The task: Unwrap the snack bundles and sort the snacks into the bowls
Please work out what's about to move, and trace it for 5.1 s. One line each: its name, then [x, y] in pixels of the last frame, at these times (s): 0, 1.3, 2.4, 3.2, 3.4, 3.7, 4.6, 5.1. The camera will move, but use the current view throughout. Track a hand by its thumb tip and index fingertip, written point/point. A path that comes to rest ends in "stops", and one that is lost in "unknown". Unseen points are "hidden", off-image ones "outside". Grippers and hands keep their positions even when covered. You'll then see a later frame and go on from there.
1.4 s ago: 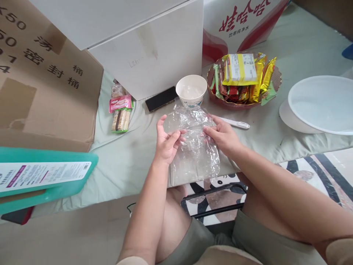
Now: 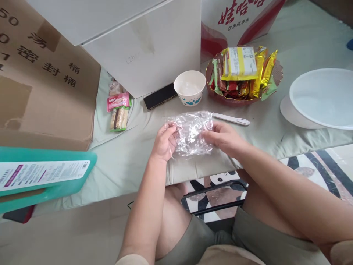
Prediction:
red scalloped bowl of snacks: [244, 77] [244, 77] [244, 77] [262, 55] [268, 48] [307, 22] outside outside
left hand: [179, 127]/[175, 127] [194, 134]/[187, 123] [195, 86]/[196, 86] [240, 92]/[255, 62] [248, 86]/[265, 57] [275, 71]/[292, 37] [297, 21]/outside [225, 49]/[213, 43]
right hand: [201, 130]/[204, 127] [195, 133]/[194, 131] [192, 131]/[185, 127] [242, 91]/[237, 88] [263, 82]/[258, 73] [301, 54]/[297, 42] outside/[303, 2] [245, 57]/[235, 50]

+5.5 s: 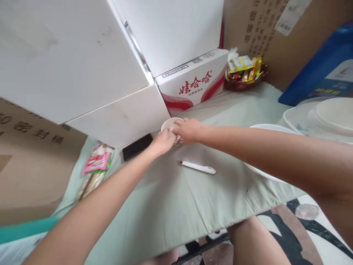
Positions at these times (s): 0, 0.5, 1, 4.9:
paper bowl with teal print: [173, 130] [250, 86] [241, 82] hidden
left hand: [176, 135]/[171, 132] [247, 94]/[240, 85] [239, 100]/[240, 91] unknown
right hand: [179, 142]/[175, 135] [244, 99]/[246, 92] [240, 88]/[245, 81] unknown

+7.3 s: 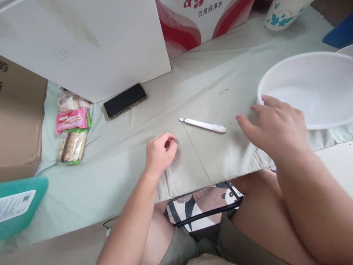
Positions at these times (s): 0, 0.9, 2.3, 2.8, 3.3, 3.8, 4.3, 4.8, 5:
large white plastic bowl: [309, 90] [147, 112] [161, 101] [156, 105] [154, 98] [173, 89] [194, 86] [199, 89] [199, 89]
paper bowl with teal print: hidden hidden hidden [240, 47] [118, 126] [133, 120] [150, 110] stops
bundle of green-edged wafer packs: [72, 146] [72, 146] [72, 146] [72, 146] [72, 146] [72, 146] [72, 146] [81, 144] [87, 144]
left hand: [172, 143]/[175, 143] [110, 154]/[112, 152] [165, 140]/[164, 140] [138, 135]/[139, 139] [95, 145]/[98, 141] [132, 141]/[128, 137] [145, 139]/[147, 132] [92, 155]/[70, 147] [88, 159]/[71, 150]
right hand: [239, 116]/[244, 112] [156, 147]/[158, 153] unknown

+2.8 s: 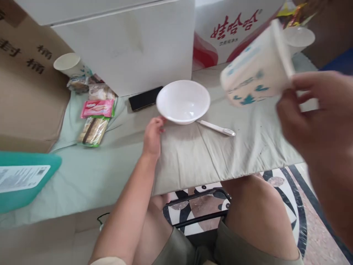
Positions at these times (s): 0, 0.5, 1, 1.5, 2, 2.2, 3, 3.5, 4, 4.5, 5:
large white plastic bowl: [183, 102] [186, 95] [196, 93] [216, 92] [216, 96] stops
paper bowl with teal print: [258, 68] [149, 114] [161, 112] [175, 106] stops
bundle of green-edged wafer packs: [94, 130] [94, 130] [94, 130] [94, 130] [96, 130] [100, 131] [146, 125] [151, 127] [151, 129] [150, 127] [153, 129]
white utility knife: [216, 128] [216, 128] [216, 128] [216, 128] [216, 128] [216, 128] [216, 128] [216, 128] [191, 135] [166, 132] [158, 135]
clear plastic wrap: hidden hidden hidden hidden hidden hidden [144, 124] [149, 126] [150, 128] [149, 127] [152, 129]
left hand: [162, 124]/[162, 129] [127, 126]/[128, 125] [156, 130]/[151, 127] [166, 130]/[167, 125] [112, 139]/[96, 129] [107, 143]/[94, 132] [137, 134]/[155, 125] [156, 150]/[154, 121] [152, 125]/[152, 119] [152, 124]/[150, 121] [150, 124]/[153, 121]
right hand: [265, 93]/[255, 92] [160, 129]/[152, 130] [198, 113]/[192, 113] [197, 117]/[191, 107] [157, 137]/[154, 136] [156, 140]/[154, 141] [161, 134]/[161, 130] [190, 135]/[198, 133] [189, 144]/[192, 150] [168, 145]/[156, 137] [162, 149]/[153, 136]

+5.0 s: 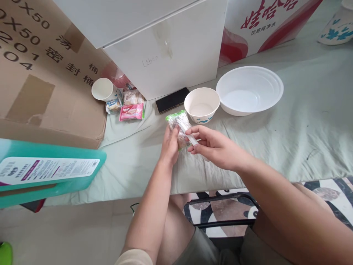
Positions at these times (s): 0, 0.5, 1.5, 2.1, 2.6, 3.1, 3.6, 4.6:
bundle of green-edged wafer packs: [179, 128] [173, 127] [156, 128] [172, 128] [170, 134] [189, 149] [190, 133] [187, 139]
white utility knife: [189, 135] [186, 142] [197, 141] hidden hidden [202, 139] stops
clear plastic wrap: [179, 128] [173, 127] [156, 128] [177, 135] [179, 163] [183, 165] [197, 149] [187, 147]
left hand: [178, 124]/[180, 121] [167, 121]/[173, 120] [145, 122]/[151, 117] [165, 121]/[172, 119] [154, 123]/[171, 121] [191, 146]/[196, 129] [196, 138]/[187, 119] [173, 126]/[190, 124]
right hand: [193, 148]/[183, 136] [190, 151]/[184, 143] [205, 142]/[200, 142] [195, 144]/[191, 150] [187, 153]/[188, 153] [209, 122]/[209, 126] [195, 140]/[199, 138] [190, 148]/[192, 142]

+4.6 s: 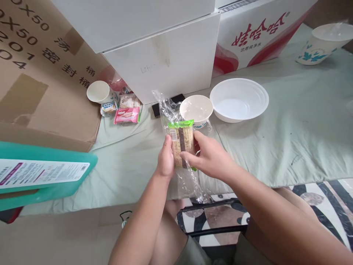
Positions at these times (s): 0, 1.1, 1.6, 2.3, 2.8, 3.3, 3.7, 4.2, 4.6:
bundle of green-edged wafer packs: [182, 144] [238, 103] stops
clear plastic wrap: [182, 151] [171, 136] [173, 133] [172, 131] [179, 134] [192, 136] [192, 141] [198, 151] [192, 145]
left hand: [169, 131]/[185, 129] [160, 128]/[171, 122] [160, 129]/[173, 123] [162, 129]/[175, 125] [144, 128]/[170, 126] [168, 143]/[171, 139] [162, 140]/[161, 136] [160, 144]/[161, 143] [165, 137]/[159, 132]
right hand: [185, 153]/[187, 147] [252, 89]/[251, 104] unknown

